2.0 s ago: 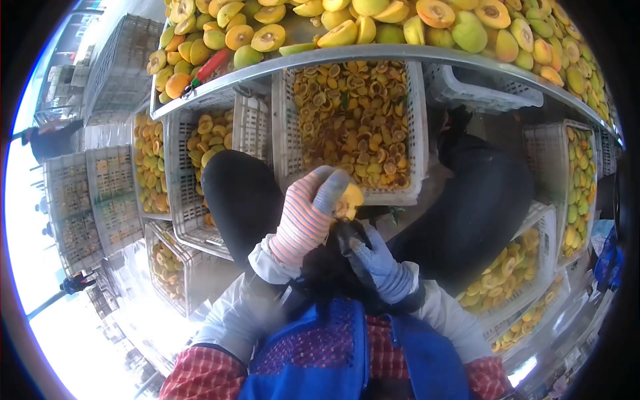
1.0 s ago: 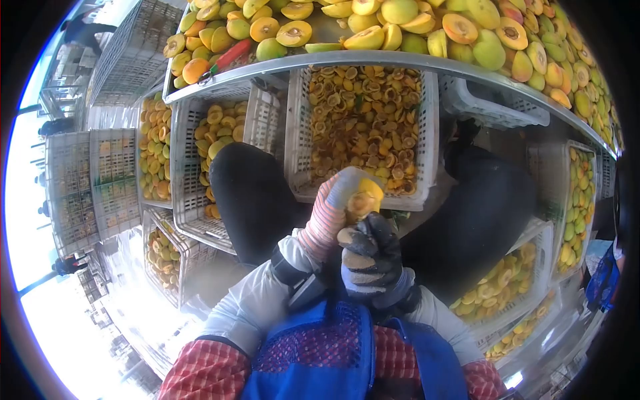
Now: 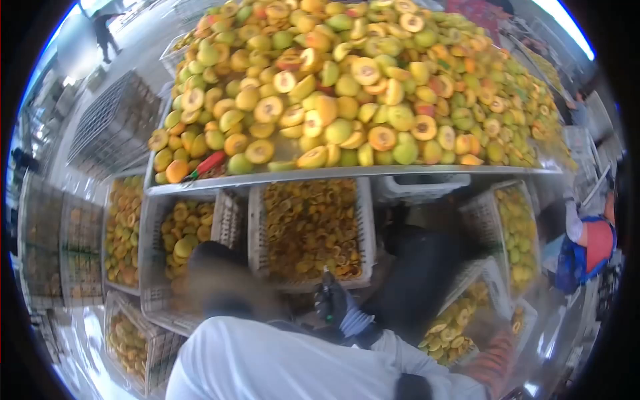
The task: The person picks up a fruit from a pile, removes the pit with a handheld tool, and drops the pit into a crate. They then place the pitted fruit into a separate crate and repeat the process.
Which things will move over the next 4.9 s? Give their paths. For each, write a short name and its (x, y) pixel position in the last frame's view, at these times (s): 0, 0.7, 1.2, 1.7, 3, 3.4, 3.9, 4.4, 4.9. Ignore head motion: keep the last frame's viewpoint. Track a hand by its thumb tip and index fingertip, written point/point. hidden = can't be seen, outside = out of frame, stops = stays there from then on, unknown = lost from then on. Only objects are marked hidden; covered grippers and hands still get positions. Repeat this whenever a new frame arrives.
metal pitting tool with dark handle: (327, 280) (325, 274) (328, 261) (317, 255) (317, 288) (319, 286) (315, 294) stops
yellow peach half: (260, 152) (260, 152) (264, 153) (310, 229) (311, 272) (312, 271) (310, 276) stops
left hand: (384, 351)/(379, 345) (381, 313)/(378, 306) (272, 151)/(258, 126) (308, 213)/(307, 212) (316, 254)/(320, 261) (319, 256)/(315, 261) (318, 265)/(315, 267) (319, 269)/(316, 267) (310, 262)/(319, 272)
right hand: (329, 274)/(321, 289) (328, 273)/(317, 282) (324, 265)/(317, 270) (328, 268)/(319, 260) (324, 293)/(312, 301) (328, 288)/(317, 308) (322, 288)/(317, 310) (320, 291)/(317, 311) (321, 289)/(322, 307)

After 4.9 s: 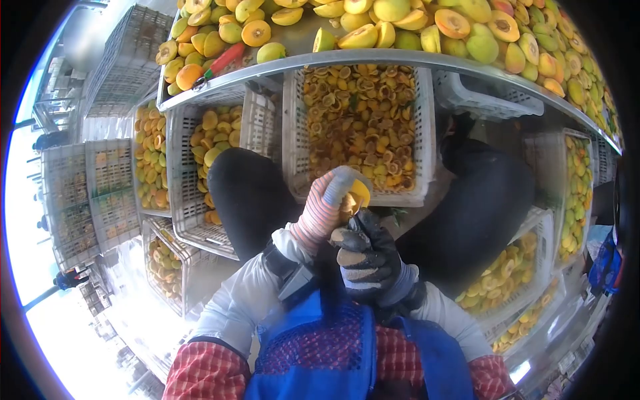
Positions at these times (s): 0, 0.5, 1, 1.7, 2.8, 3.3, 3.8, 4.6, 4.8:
metal pitting tool with dark handle: (356, 220) (355, 222) (364, 203) (376, 163) (356, 214) (363, 213) (365, 217) (380, 200) (367, 217)
yellow peach half: (353, 198) (357, 199) (200, 163) hidden hidden hidden hidden hidden hidden
green-skinned peach half: (271, 54) (271, 54) (271, 54) (297, 50) (365, 176) (376, 178) (376, 183) (355, 185) (368, 186)
peach pit: hidden hidden hidden (293, 53) (362, 184) (374, 185) (373, 190) (367, 192) (365, 192)
left hand: (352, 174)/(364, 187) (347, 168)/(367, 186) (192, 152)/(191, 147) (297, 53)/(299, 39) (355, 152)/(363, 155) (364, 160)/(368, 152) (372, 157)/(378, 165) (351, 162)/(360, 163) (351, 163)/(364, 162)
right hand: (363, 213)/(361, 241) (366, 212)/(359, 249) (374, 197)/(365, 227) (387, 170)/(361, 187) (352, 226)/(347, 204) (358, 229)/(359, 200) (361, 230)/(353, 207) (371, 221)/(370, 196) (366, 229)/(367, 206)

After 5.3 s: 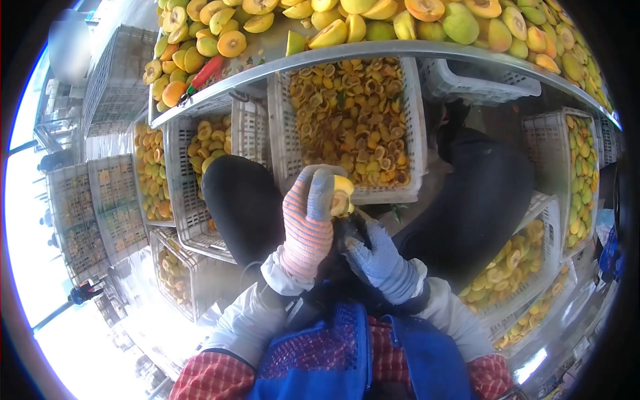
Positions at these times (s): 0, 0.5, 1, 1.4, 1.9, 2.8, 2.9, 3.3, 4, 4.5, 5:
metal pitting tool with dark handle: (346, 222) (348, 224) (339, 230) (363, 208) (336, 188) (318, 183) (317, 191) (321, 204) (320, 217) (323, 213) (332, 208)
green-skinned peach half: (339, 196) (345, 195) (336, 202) (322, 195) hidden hidden hidden hidden hidden hidden hidden
orange-yellow peach half: (232, 43) (232, 43) (232, 43) (232, 43) (232, 43) (311, 158) (309, 165) (313, 179) (312, 192) (310, 191) (322, 184)
peach pit: (338, 203) (347, 206) (353, 196) (358, 187) hidden hidden hidden hidden hidden hidden hidden
left hand: (327, 174)/(342, 177) (339, 172)/(351, 175) (341, 186)/(351, 184) (297, 170)/(331, 174) (197, 98)/(190, 95) (292, 137)/(308, 136) (289, 142)/(311, 143) (292, 163)/(311, 159) (273, 163)/(316, 163) (287, 156)/(324, 161) (310, 162)/(330, 158)
right hand: (338, 241)/(337, 214) (349, 234)/(340, 215) (352, 217)/(347, 255) (369, 199)/(358, 232) (348, 184)/(334, 208) (322, 194)/(314, 186) (315, 208)/(314, 192) (318, 218)/(313, 206) (318, 237)/(316, 201) (327, 227)/(317, 204) (336, 222)/(319, 205)

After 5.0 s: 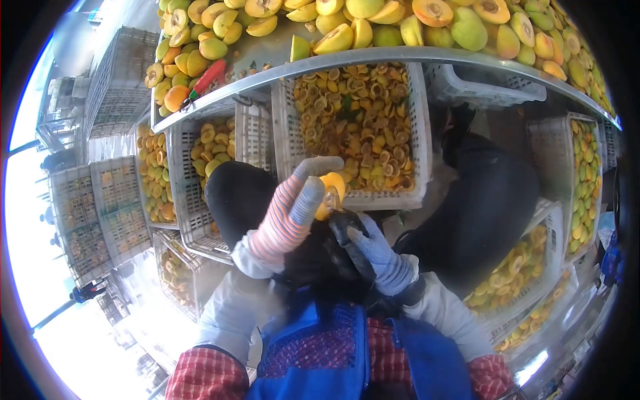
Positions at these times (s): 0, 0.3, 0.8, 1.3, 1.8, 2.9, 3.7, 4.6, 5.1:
metal pitting tool with dark handle: (337, 219) (329, 225) (335, 218) (329, 226) (327, 242) (367, 209) (378, 171) (333, 216) (343, 221)
orange-yellow peach half: (328, 196) (320, 203) (329, 193) (327, 207) (329, 214) hidden hidden hidden hidden
large orange peach half: outside outside outside outside outside outside (246, 13) (327, 191) (338, 196)
left hand: (316, 177)/(337, 169) (313, 171)/(334, 182) (319, 181)/(335, 169) (326, 187)/(341, 189) (330, 201)/(338, 201) (246, 86)/(241, 71) (265, 17)/(244, 4) (304, 187)/(321, 177) (323, 175)/(339, 171)
right hand: (341, 233)/(325, 215) (330, 241)/(323, 215) (332, 234)/(327, 213) (340, 229)/(324, 261) (337, 232)/(331, 266) (385, 212)/(357, 250) (376, 199)/(365, 175) (338, 238)/(334, 211) (344, 237)/(338, 212)

